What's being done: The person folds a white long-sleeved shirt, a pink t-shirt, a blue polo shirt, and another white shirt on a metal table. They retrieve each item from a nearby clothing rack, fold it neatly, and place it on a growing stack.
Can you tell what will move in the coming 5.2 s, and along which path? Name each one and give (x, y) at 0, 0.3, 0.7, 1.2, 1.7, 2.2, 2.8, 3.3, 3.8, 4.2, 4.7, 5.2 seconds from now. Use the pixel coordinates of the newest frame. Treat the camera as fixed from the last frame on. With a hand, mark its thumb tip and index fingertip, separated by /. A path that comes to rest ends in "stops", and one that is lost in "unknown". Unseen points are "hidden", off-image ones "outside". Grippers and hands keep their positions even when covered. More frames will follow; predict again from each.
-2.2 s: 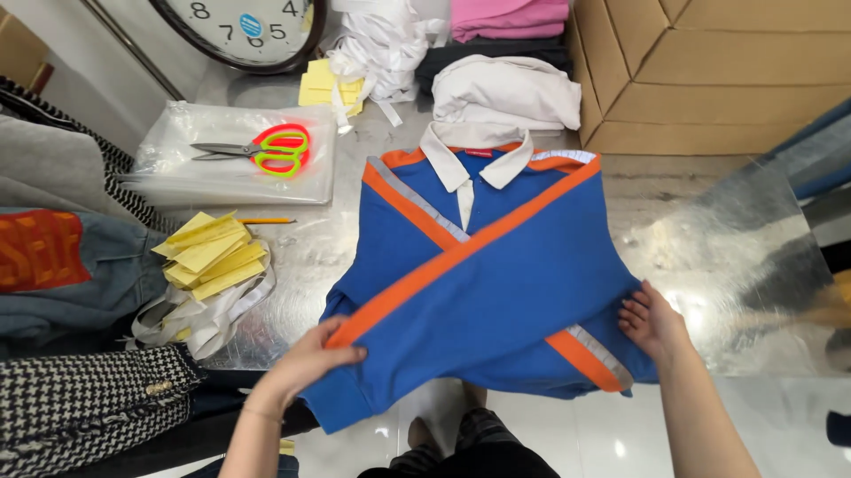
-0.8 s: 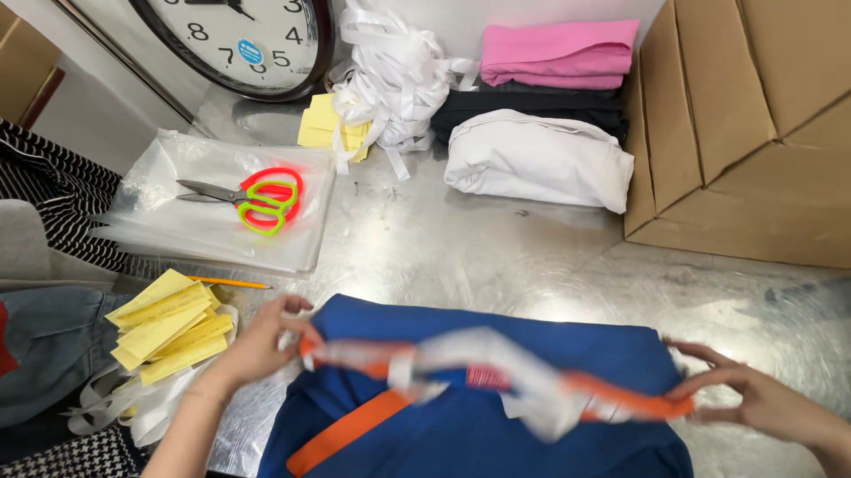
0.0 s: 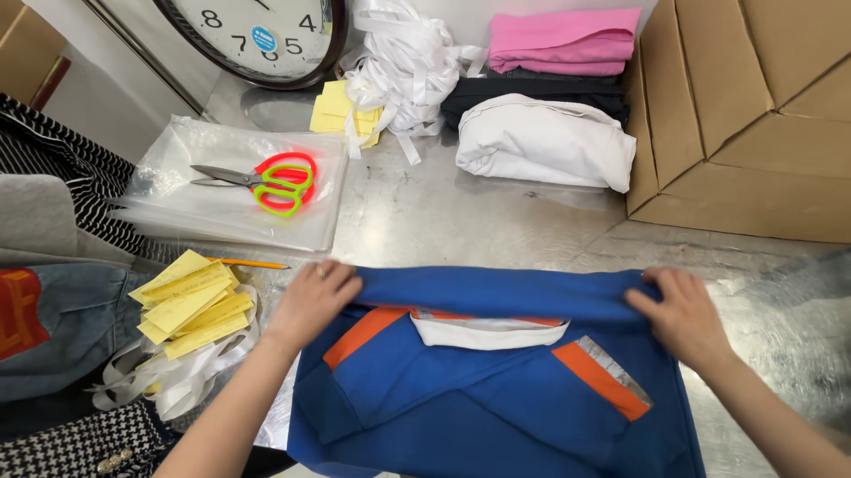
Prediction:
blue polo shirt with orange stripes: (492, 365) (492, 367) (493, 368) (490, 395) (494, 388) (489, 416) (498, 383) (497, 406) (546, 409) (622, 396) (666, 382) (653, 389)
left hand: (342, 292)/(357, 282) (364, 308)/(366, 274) (359, 313)/(371, 280) (365, 363)/(353, 324) (359, 343)/(356, 301) (353, 396)/(349, 343) (351, 428)/(341, 385) (328, 429)/(310, 369) (478, 371)/(474, 391) (743, 380)/(743, 363) (665, 443)/(704, 388) (658, 448)/(698, 404)
right hand: (652, 306)/(632, 295) (616, 326)/(638, 322) (624, 315)/(612, 283) (621, 379)/(623, 348) (621, 340)/(612, 308) (617, 419)/(606, 342) (629, 418)/(628, 371) (536, 425)/(538, 388) (551, 388)/(529, 386) (564, 383)/(556, 388) (541, 411)/(538, 417) (796, 445)/(826, 453)

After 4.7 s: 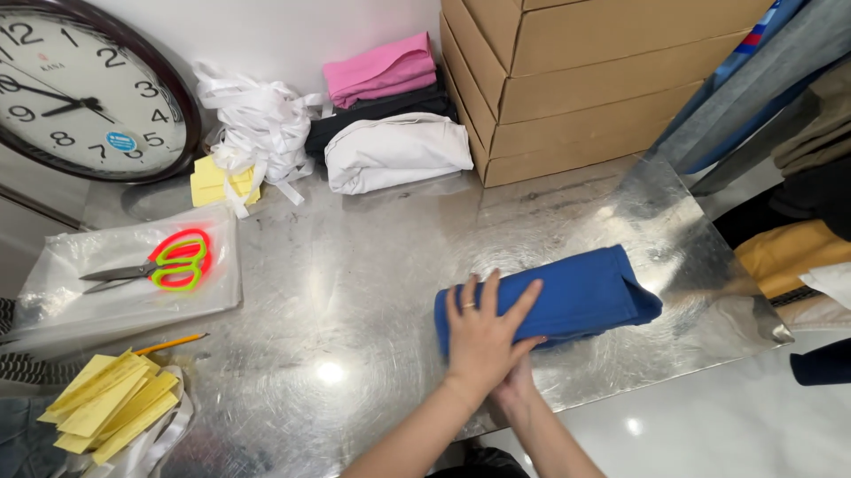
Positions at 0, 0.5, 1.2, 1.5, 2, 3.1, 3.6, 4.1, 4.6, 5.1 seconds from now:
blue polo shirt with orange stripes: (545, 300) (534, 308) (406, 202) (381, 83) (388, 96) stops
white button-up shirt: (832, 283) (832, 283) (832, 283) (832, 283) (832, 283) (832, 283) (832, 283) outside outside outside
left hand: (539, 341)/(539, 285) (537, 347)/(546, 300) (326, 205)/(316, 198) (319, 66)/(296, 90) (332, 92)/(308, 112) (548, 274)/(555, 249) outside outside outside outside
right hand: (469, 368)/(470, 374) (620, 301)/(652, 301) (465, 168)/(469, 183) (423, 41)/(446, 79) (430, 43)/(453, 80) (782, 288)/(755, 270) outside outside outside outside

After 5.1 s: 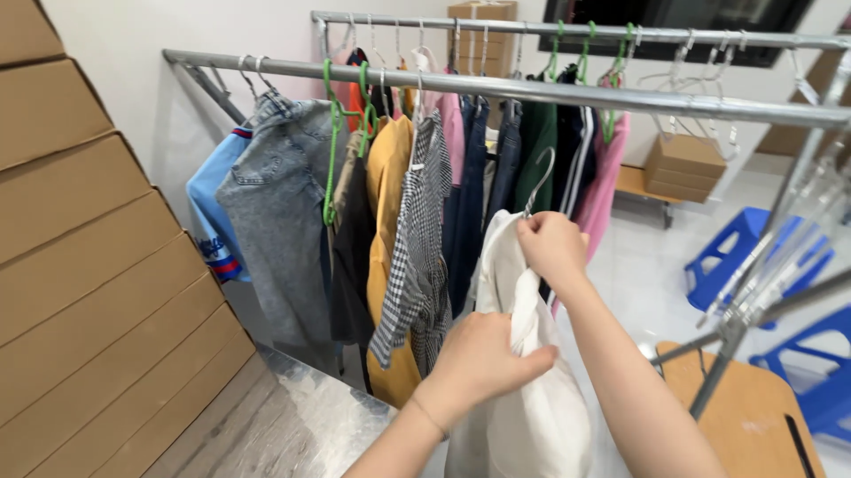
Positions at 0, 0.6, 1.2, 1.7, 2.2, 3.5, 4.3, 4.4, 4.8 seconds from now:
white button-up shirt: (521, 365) (499, 384) (539, 324) (522, 377) outside outside outside outside outside
gray wire hanger: (528, 215) (630, 282) (719, 223) (704, 256) hidden hidden hidden hidden hidden
left hand: (552, 350)/(508, 353) (511, 348)/(508, 350) (563, 262)/(566, 266) (530, 340)/(528, 334) outside outside unknown
right hand: (521, 226)/(520, 245) (594, 234)/(604, 251) (740, 174)/(746, 199) (559, 380)/(570, 328) (536, 464)/(529, 447) outside (316, 412)/(326, 406) (219, 432)/(236, 425) outside

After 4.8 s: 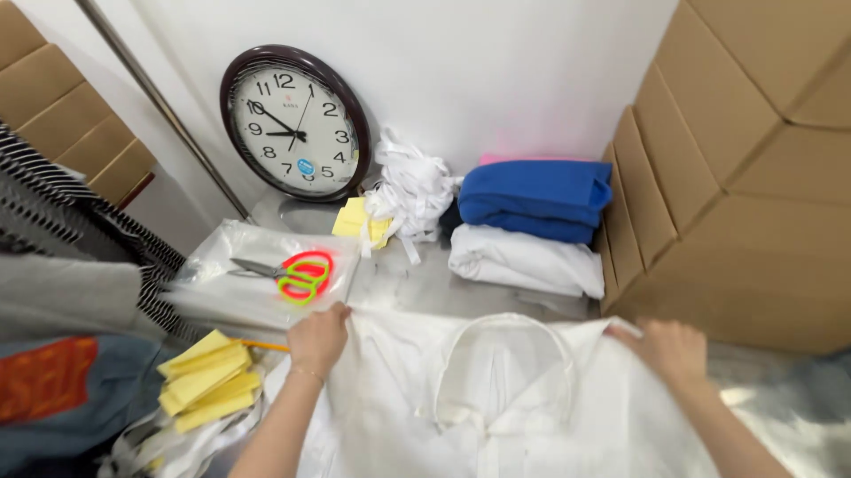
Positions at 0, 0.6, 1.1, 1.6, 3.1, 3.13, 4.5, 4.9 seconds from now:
white button-up shirt: (485, 418) (494, 404) (491, 395) (490, 420) (501, 445) (502, 446) (502, 448) (498, 424)
left hand: (345, 311)/(341, 318) (463, 331)/(431, 349) (473, 309)/(478, 319) (324, 409)/(314, 413) (413, 404)/(407, 368) (413, 404)/(407, 368) (386, 367)/(374, 347) (401, 320)/(392, 318)
right hand: (608, 328)/(640, 337) (543, 364)/(573, 362) (520, 318)/(519, 327) (518, 409)/(523, 377) (729, 449)/(764, 477) (726, 442)/(750, 472) (676, 384)/(676, 380) (632, 357)/(629, 351)

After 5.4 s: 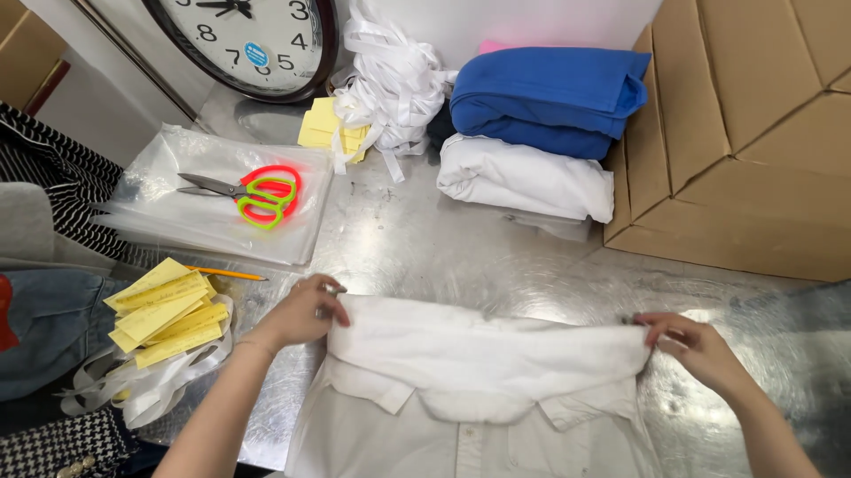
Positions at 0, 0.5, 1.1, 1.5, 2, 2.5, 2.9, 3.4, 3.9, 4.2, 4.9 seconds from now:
white button-up shirt: (479, 392) (474, 399) (480, 429) (474, 427) (473, 428) (465, 436) (469, 441) (465, 447) (469, 451) (465, 427) (468, 439)
left hand: (334, 313)/(349, 320) (366, 328)/(378, 322) (367, 373)/(367, 328) (346, 347)/(358, 341) (353, 369)/(352, 327) (340, 396)/(332, 369) (349, 395)/(353, 350) (323, 417)/(340, 395) (348, 420)/(354, 370) (333, 391)/(343, 368) (361, 422)/(362, 363)
right hand: (653, 338)/(648, 344) (620, 361)/(593, 346) (598, 408)/(605, 371) (613, 375)/(604, 376) (591, 405)/(598, 361) (604, 446)/(603, 420) (591, 443)/(594, 395) (624, 439)/(601, 417) (587, 468)/(576, 386) (611, 402)/(596, 375) (580, 447)/(574, 383)

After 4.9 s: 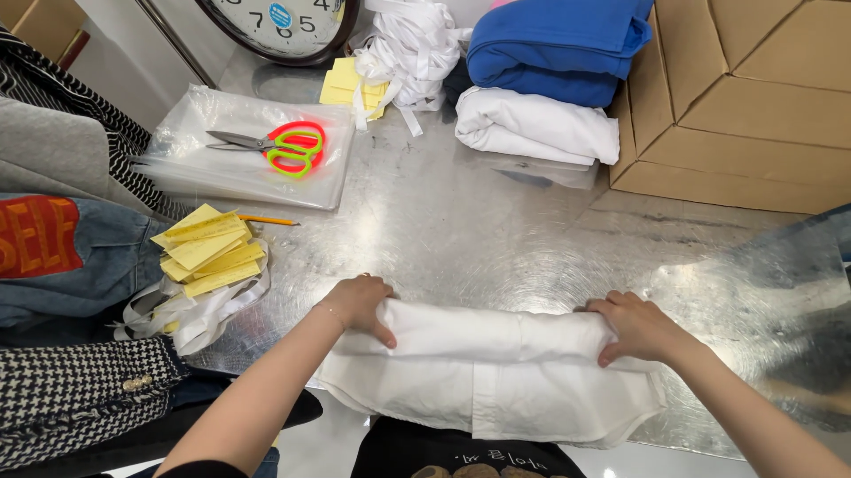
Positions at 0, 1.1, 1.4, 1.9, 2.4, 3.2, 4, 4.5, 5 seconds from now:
white button-up shirt: (495, 364) (487, 342) (485, 356) (488, 354) (513, 350) (577, 349) (604, 356) (579, 364) (581, 356)
left hand: (396, 349)/(391, 302) (419, 341)/(418, 303) (398, 370)/(411, 329) (367, 361)/(355, 320) (460, 324)/(470, 308) (579, 375)/(649, 345) (614, 360)/(597, 324) (560, 359)/(539, 327) (563, 346)/(493, 312)
right hand: (598, 366)/(590, 313) (594, 357)/(588, 323) (596, 385)/(600, 360) (498, 361)/(501, 333) (533, 345)/(520, 337) (538, 382)/(528, 367) (644, 360)/(661, 373) (639, 370)/(646, 383) (651, 322)/(643, 330)

